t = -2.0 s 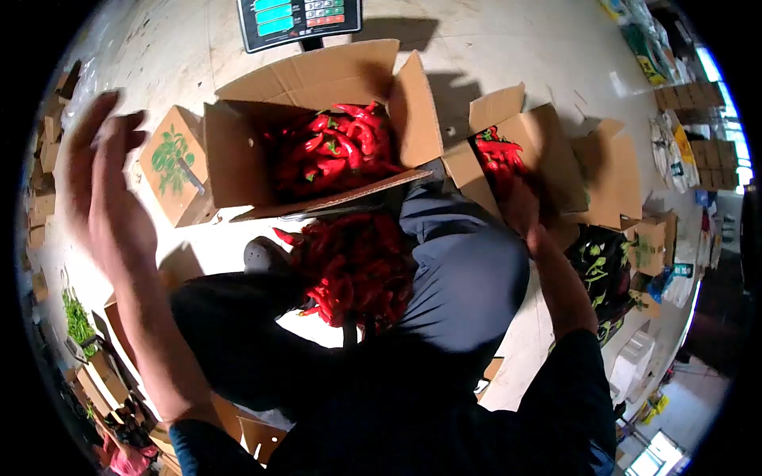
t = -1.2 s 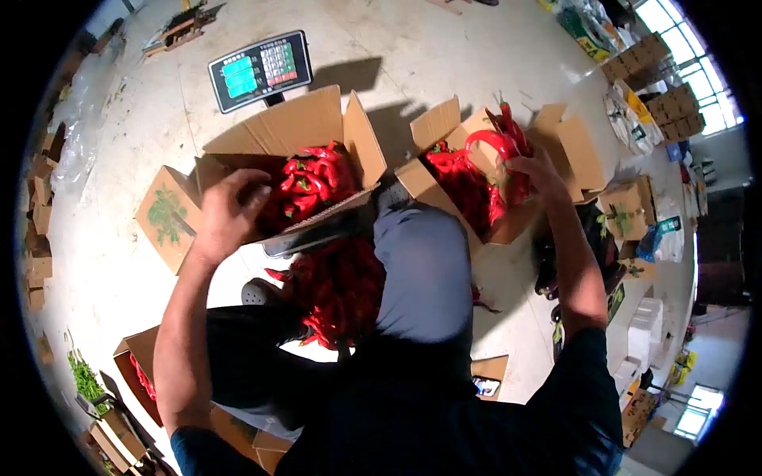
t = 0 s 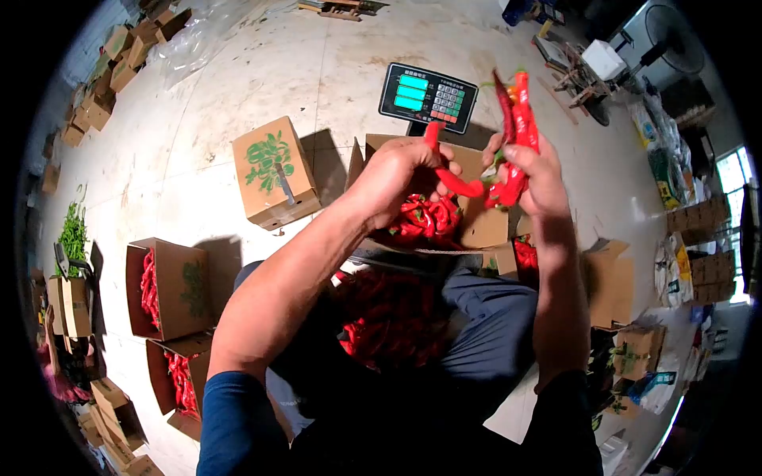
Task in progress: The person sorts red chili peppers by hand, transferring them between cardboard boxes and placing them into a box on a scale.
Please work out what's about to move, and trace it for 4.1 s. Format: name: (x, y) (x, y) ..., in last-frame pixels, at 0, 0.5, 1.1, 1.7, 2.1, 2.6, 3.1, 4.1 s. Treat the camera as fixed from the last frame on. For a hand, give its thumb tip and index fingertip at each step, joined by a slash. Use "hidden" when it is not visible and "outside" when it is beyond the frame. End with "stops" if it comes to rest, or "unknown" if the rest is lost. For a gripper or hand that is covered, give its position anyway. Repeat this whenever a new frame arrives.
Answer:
bunch of red chili peppers: (516, 140) (532, 149) (529, 156) (507, 158) (500, 162) (509, 155) (516, 161) (519, 145)
curved red chili pepper: (448, 174) (449, 164) (433, 179) hidden hidden hidden hidden hidden
dark red chili pepper: (505, 109) (520, 119) (512, 131) (460, 149) (452, 147) (451, 161) (429, 229) hidden
long red chili pepper: hidden hidden hidden hidden hidden (501, 179) (511, 184) (464, 173)
slender red chili pepper: hidden hidden hidden hidden hidden (508, 115) (515, 120) (524, 115)
left hand: (437, 158)/(450, 157) (440, 163)/(452, 150) (430, 176)/(433, 166) (436, 145)/(443, 138) (436, 150)/(442, 139) (438, 166)/(437, 140) (426, 227)/(444, 213) (443, 180)/(466, 176)
right hand: (512, 149)/(500, 128) (525, 154)/(518, 140) (533, 164)/(514, 140) (498, 158)/(487, 141) (493, 154)/(483, 147) (492, 171)/(491, 144) (507, 162)/(500, 147) (498, 143)/(496, 134)

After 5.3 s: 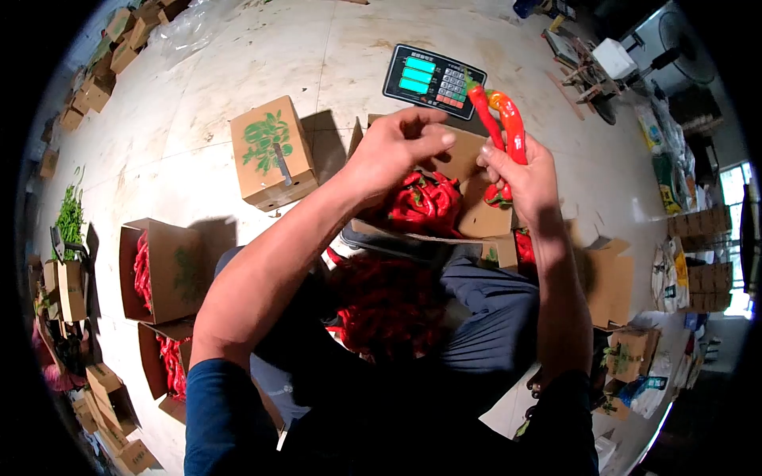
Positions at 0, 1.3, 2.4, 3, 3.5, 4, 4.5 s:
bunch of red chili peppers: (502, 137) (530, 139) (503, 200) (517, 169) (515, 184) (510, 190) (510, 190)
slender red chili pepper: (486, 115) (458, 123) hidden hidden hidden hidden hidden
red chili pepper with orange top: (513, 126) (537, 122) (469, 135) (468, 139) (480, 144) (478, 145) hidden
left hand: (452, 140)/(446, 122) (435, 130)/(435, 113) (436, 128)/(441, 103) (438, 130)/(438, 129) (439, 164)/(448, 118) (450, 159)/(448, 110) (459, 182)/(452, 150)
right hand: (486, 148)/(488, 144) (505, 137)/(509, 133) (500, 146)/(473, 158) (491, 159)/(491, 135) (513, 136)/(507, 136) (514, 135)/(508, 141) (552, 121)/(532, 118)

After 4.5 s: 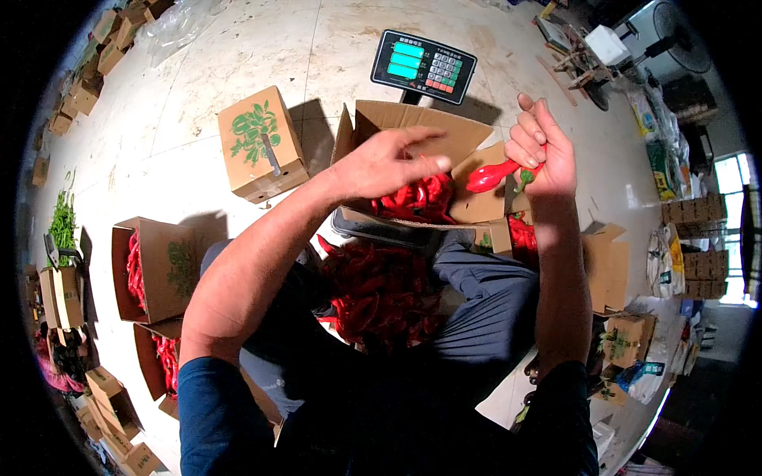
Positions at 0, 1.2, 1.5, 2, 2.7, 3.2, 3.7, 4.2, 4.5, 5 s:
twisted red chili pepper: (491, 175) (457, 140) (450, 129) hidden hidden hidden hidden hidden hidden hidden
red chili pepper: hidden (509, 150) (500, 151) (518, 156) (456, 138) (457, 139) (449, 138) hidden hidden hidden
left hand: (449, 164)/(442, 133) (432, 137)/(428, 110) (430, 133)/(431, 108) (432, 156)/(414, 129) (444, 159)/(439, 144) (422, 137)/(417, 109) (421, 142)/(418, 105) (365, 94)/(359, 82) (336, 96)/(338, 84) (386, 126)/(388, 118)
right hand: (544, 102)/(524, 98) (476, 144)/(472, 142) (468, 148)/(470, 140) (531, 102)/(503, 113) (483, 121)/(480, 130) (479, 144)/(474, 124) (470, 152)/(469, 119) (598, 183)/(599, 170) (532, 240)/(534, 225) (516, 236)/(517, 223)

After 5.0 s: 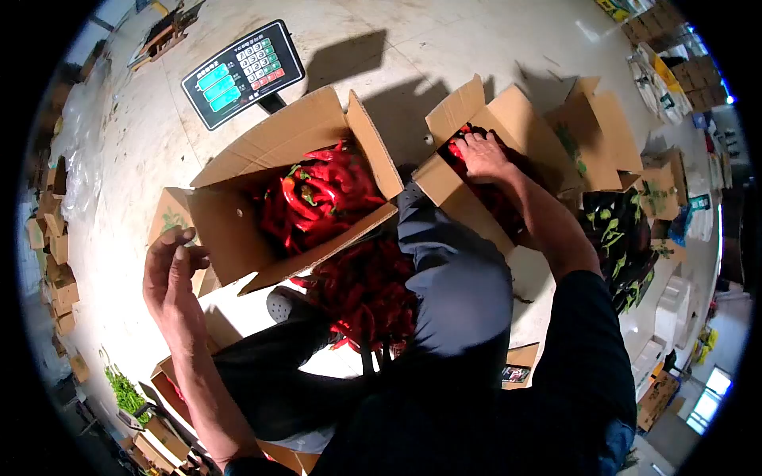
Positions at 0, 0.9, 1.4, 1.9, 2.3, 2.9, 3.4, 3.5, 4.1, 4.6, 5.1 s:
bunch of red chili peppers: hidden hidden hidden hidden (469, 138) (473, 141) (512, 135) (521, 138) (252, 176) (193, 224) (205, 149)
curled red chili pepper: hidden hidden hidden hidden hidden hidden hidden hidden (250, 237) (212, 272) (237, 305)
thick red chili pepper: hidden hidden hidden hidden hidden hidden hidden hidden (202, 177) (178, 227) (172, 161)
wrinkled dark red chili pepper: hidden hidden hidden hidden hidden hidden (517, 164) (525, 174) (321, 252) (246, 278) (256, 214)
left hand: (177, 248)/(180, 229) (223, 247)/(220, 228) (236, 264)/(233, 248) (242, 274)/(238, 258) (258, 274)/(255, 257) (274, 264)/(271, 243) (278, 267)/(277, 245) (283, 268)/(281, 247) (221, 242)/(241, 215) (189, 284)/(188, 246) (218, 314)/(233, 313)
right hand: (467, 163)/(462, 145) (464, 149)/(466, 132) (462, 151)/(463, 146) (467, 140)/(469, 141) (462, 150)/(464, 143) (470, 142)/(481, 135) (523, 122)/(519, 122) (531, 117)/(524, 115) (224, 128)/(209, 139) (151, 166)/(144, 174) (175, 106)/(187, 71)

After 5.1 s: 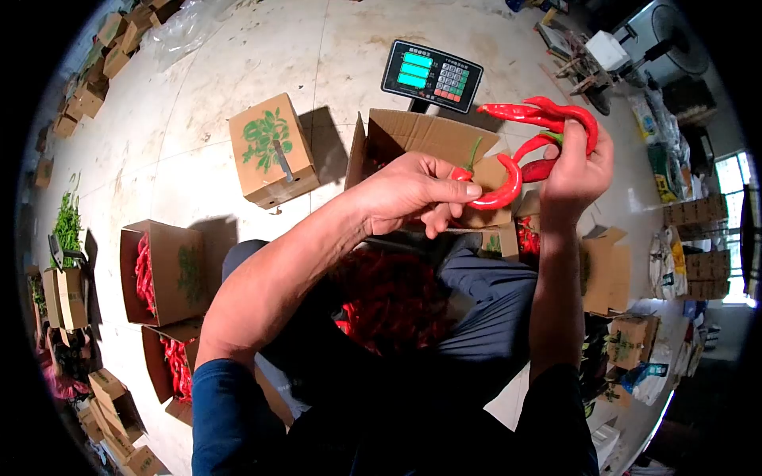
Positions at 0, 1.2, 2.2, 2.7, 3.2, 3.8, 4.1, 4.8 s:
bunch of red chili peppers: (548, 133) (497, 216) (478, 191) (485, 198) (491, 209) (498, 203) (498, 203) (512, 193)
curled red chili pepper: (500, 195) (462, 140) hidden hidden hidden hidden hidden hidden
bent red chili pepper: (569, 113) (491, 189) (478, 148) (449, 135) (464, 156) (467, 155) (466, 152) (382, 148)
thick red chili pepper: (514, 113) (478, 240) (449, 200) (475, 203) (483, 218) (491, 206) (492, 201) (503, 186)
thin curved red chili pepper: hidden hidden hidden hidden hidden (515, 201) (516, 195) (525, 182)
wrinkled dark red chili pepper: (538, 170) hidden (497, 220) hidden hidden hidden hidden (516, 220)
left hand: (472, 191)/(464, 201) (441, 156)/(451, 124) (464, 165)/(464, 154) (435, 144)/(446, 145) (443, 148)/(456, 158) (439, 173)/(453, 149) (444, 168)/(454, 148) (390, 146)/(379, 137)
right hand: (570, 120)/(572, 113) (502, 196)/(472, 166) (473, 156)/(469, 151) (474, 152)/(473, 139) (472, 158)/(466, 159) (490, 140)/(475, 156) (492, 135)/(476, 155) (506, 137)/(497, 145)

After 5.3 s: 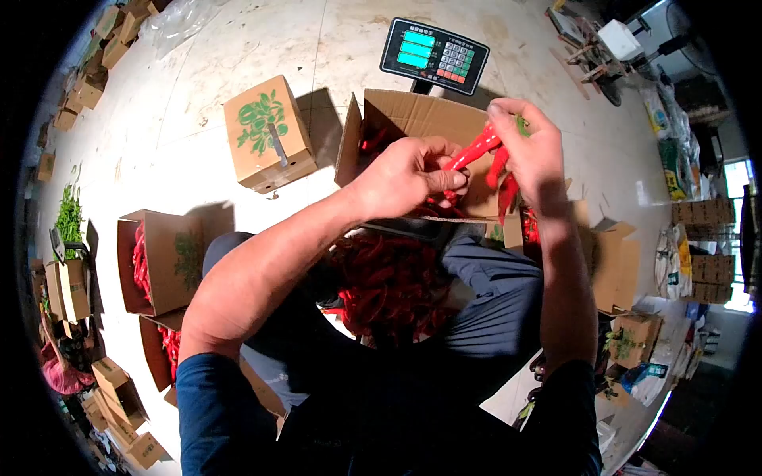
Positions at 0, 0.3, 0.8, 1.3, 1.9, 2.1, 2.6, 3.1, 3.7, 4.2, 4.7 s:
bunch of red chili peppers: (502, 173) (524, 189) (529, 180) (553, 179) (516, 172) (514, 171) hidden hidden hidden hidden hidden
thick red chili pepper: (473, 151) (461, 160) (467, 145) (427, 242) hidden hidden hidden hidden hidden hidden hidden
thin curved red chili pepper: (498, 164) (527, 192) (542, 186) (570, 182) (492, 158) (484, 160) (440, 137) (429, 112) (426, 118) hidden hidden
wrinkled dark red chili pepper: (507, 196) (519, 209) (521, 204) (543, 208) (522, 192) (521, 192) (482, 187) (502, 208) (515, 183) (493, 165) (490, 163)
left hand: (464, 178)/(470, 163) (444, 155)/(459, 170) (420, 130)/(456, 159) (396, 221)/(412, 216) (344, 270)/(342, 265) (357, 276)/(346, 263) (438, 145)/(437, 134) (415, 124)/(415, 106) (412, 122)/(416, 128) (488, 209)/(494, 185) (468, 167)/(488, 176)
right hand: (492, 117)/(492, 112) (504, 140)/(490, 115) (516, 129)/(505, 99) (551, 125)/(528, 110) (509, 131)/(501, 115) (506, 130)/(499, 116) (477, 120)/(472, 106) (486, 110)/(461, 123) (525, 94)/(509, 101) (528, 84)/(504, 91) (531, 91)/(507, 97)

